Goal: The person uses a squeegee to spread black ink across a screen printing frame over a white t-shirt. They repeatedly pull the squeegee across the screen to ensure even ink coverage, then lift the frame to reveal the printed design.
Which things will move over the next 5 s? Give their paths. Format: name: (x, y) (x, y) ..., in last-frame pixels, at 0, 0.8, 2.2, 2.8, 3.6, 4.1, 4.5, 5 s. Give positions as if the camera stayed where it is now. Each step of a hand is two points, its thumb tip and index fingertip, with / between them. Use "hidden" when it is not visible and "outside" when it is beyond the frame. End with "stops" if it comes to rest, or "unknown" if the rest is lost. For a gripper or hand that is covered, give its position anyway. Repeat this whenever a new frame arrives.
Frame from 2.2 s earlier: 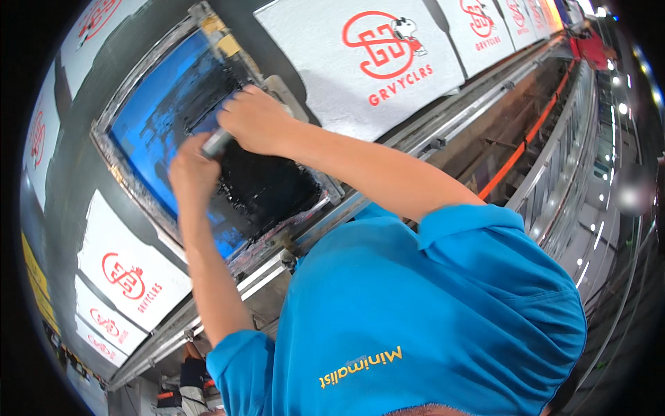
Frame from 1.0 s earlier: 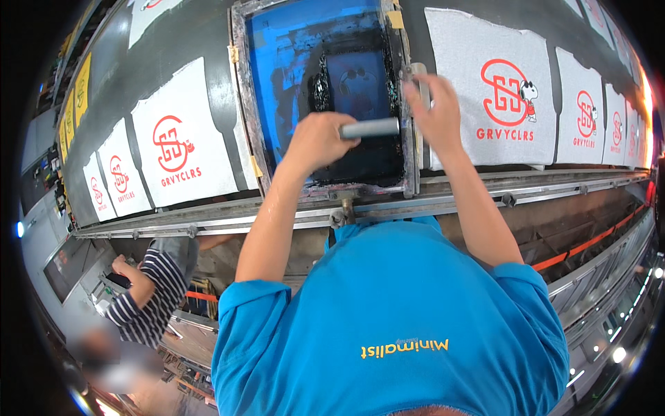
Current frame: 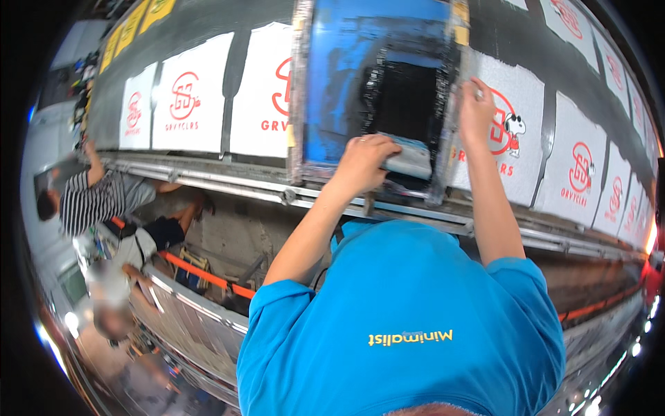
metal-handled squeegee: (399, 156) (346, 53) (331, 129) (342, 57) (240, 133) (187, 139) (200, 67) (202, 69)
blue screen printing frame: (376, 92) (318, 87) (311, 91) (318, 87) (232, 82) (187, 96) (184, 94) (171, 99)
left hand: (382, 169)/(398, 150) (336, 62)/(343, 53) (319, 125)/(330, 120) (328, 70)/(341, 57) (230, 149)/(239, 129) (179, 147)/(187, 132) (194, 76)/(201, 66) (199, 76)/(202, 71)
right hand: (468, 83)/(471, 78) (389, 72)/(406, 70) (343, 130)/(343, 124) (398, 75)/(403, 71) (296, 51)/(306, 46) (232, 72)/(243, 65) (229, 74)/(242, 68) (202, 74)/(204, 70)

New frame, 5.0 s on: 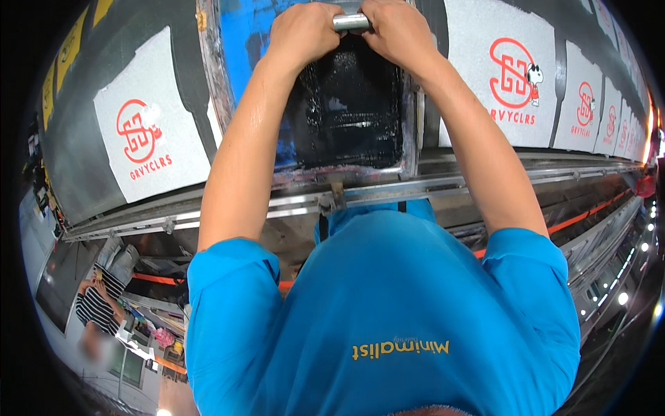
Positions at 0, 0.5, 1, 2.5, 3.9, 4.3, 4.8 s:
metal-handled squeegee: (351, 22) (355, 58) (359, 119) (346, 150) (149, 80) (149, 79) (159, 151)
blue screen printing frame: (314, 75) (314, 75) (314, 75) (302, 65) (169, 117) (169, 126) (169, 126)
left hand: (338, 33)/(337, 25) (345, 74)/(345, 62) (341, 115)/(353, 104) (329, 175)/(341, 150) (146, 93)/(146, 84) (146, 92)/(146, 85) (158, 156)/(158, 146)
right hand: (366, 31)/(371, 25) (373, 66)/(378, 57) (377, 115)/(376, 107) (410, 16)/(415, 12) (187, 83)/(204, 65) (156, 81)/(160, 74) (167, 147)/(162, 144)

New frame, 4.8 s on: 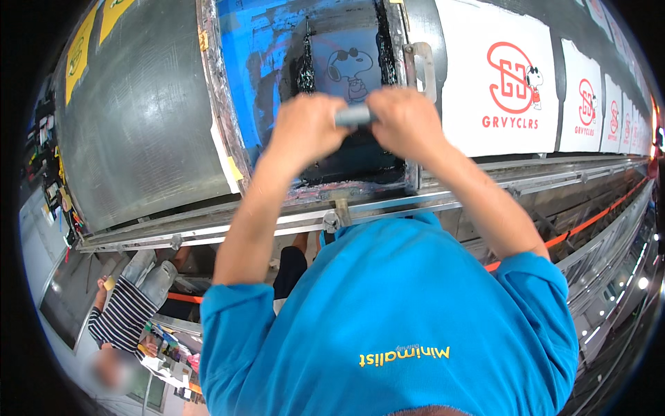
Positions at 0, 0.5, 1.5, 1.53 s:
metal-handled squeegee: (354, 115) (350, 70) (366, 204) (367, 200)
left hand: (343, 123)/(343, 110) (337, 77)/(340, 67) (346, 223)/(358, 195) (345, 223)/(358, 195)
right hand: (378, 113)/(377, 105) (374, 73)/(370, 64) (392, 212)/(381, 199) (394, 213)/(381, 198)

